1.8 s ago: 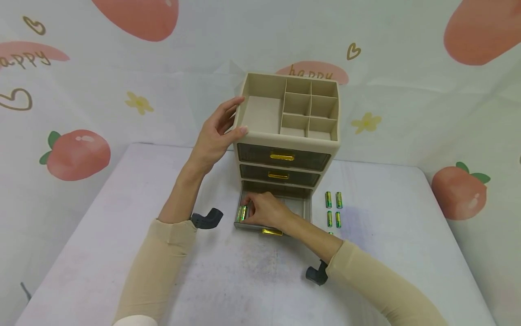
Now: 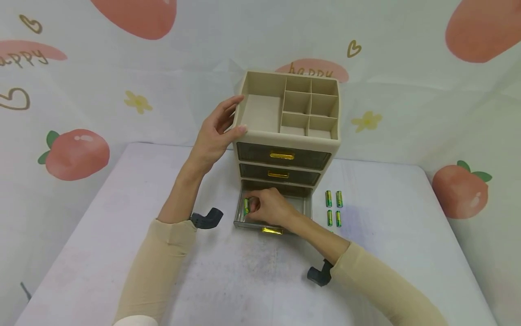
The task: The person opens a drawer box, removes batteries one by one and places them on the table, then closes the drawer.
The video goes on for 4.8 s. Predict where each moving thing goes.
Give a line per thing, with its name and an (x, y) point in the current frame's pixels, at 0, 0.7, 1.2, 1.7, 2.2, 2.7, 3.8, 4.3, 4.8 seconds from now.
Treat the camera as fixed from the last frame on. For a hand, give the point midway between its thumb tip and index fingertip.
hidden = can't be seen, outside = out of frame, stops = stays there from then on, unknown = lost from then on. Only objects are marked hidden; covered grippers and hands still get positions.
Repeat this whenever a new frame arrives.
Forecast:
green and gold battery: (247, 206) (255, 205) (266, 206) (280, 206) (291, 209) (306, 214) (333, 222) (344, 228) (347, 233)
right hand: (243, 210) (251, 208) (263, 209) (277, 209) (289, 212) (304, 217) (331, 225) (342, 230) (345, 235)

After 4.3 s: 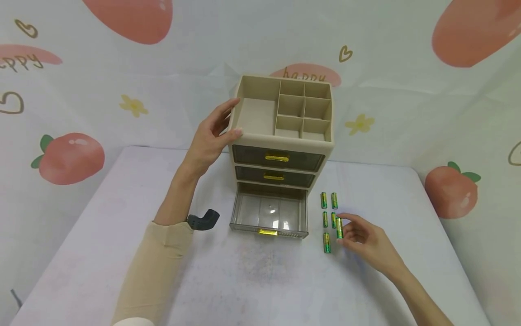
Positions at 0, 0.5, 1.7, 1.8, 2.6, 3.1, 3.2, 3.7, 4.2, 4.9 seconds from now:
green and gold battery: (339, 228) (341, 233) (339, 241) stops
right hand: (337, 231) (339, 235) (338, 244) (338, 244) (337, 245) (337, 243) (335, 244) (326, 248) (312, 250) (287, 250)

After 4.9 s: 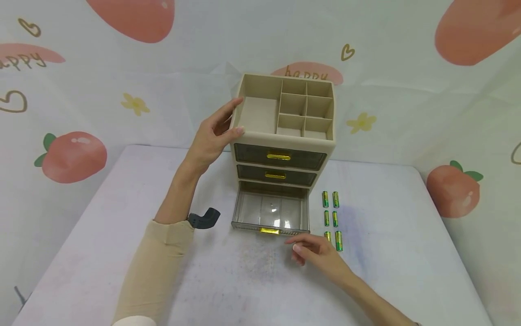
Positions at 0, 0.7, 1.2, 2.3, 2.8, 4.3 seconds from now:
clear plastic drawer with gold handle: (271, 213) (271, 213) (271, 213) (271, 213) (271, 213) (273, 194)
right hand: (289, 249) (273, 245) (268, 240) (266, 233) (266, 226) (268, 203)

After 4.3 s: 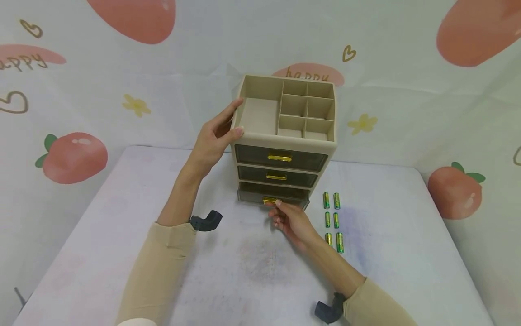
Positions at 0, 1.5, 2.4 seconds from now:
right hand: (268, 204) (270, 194) (278, 200)

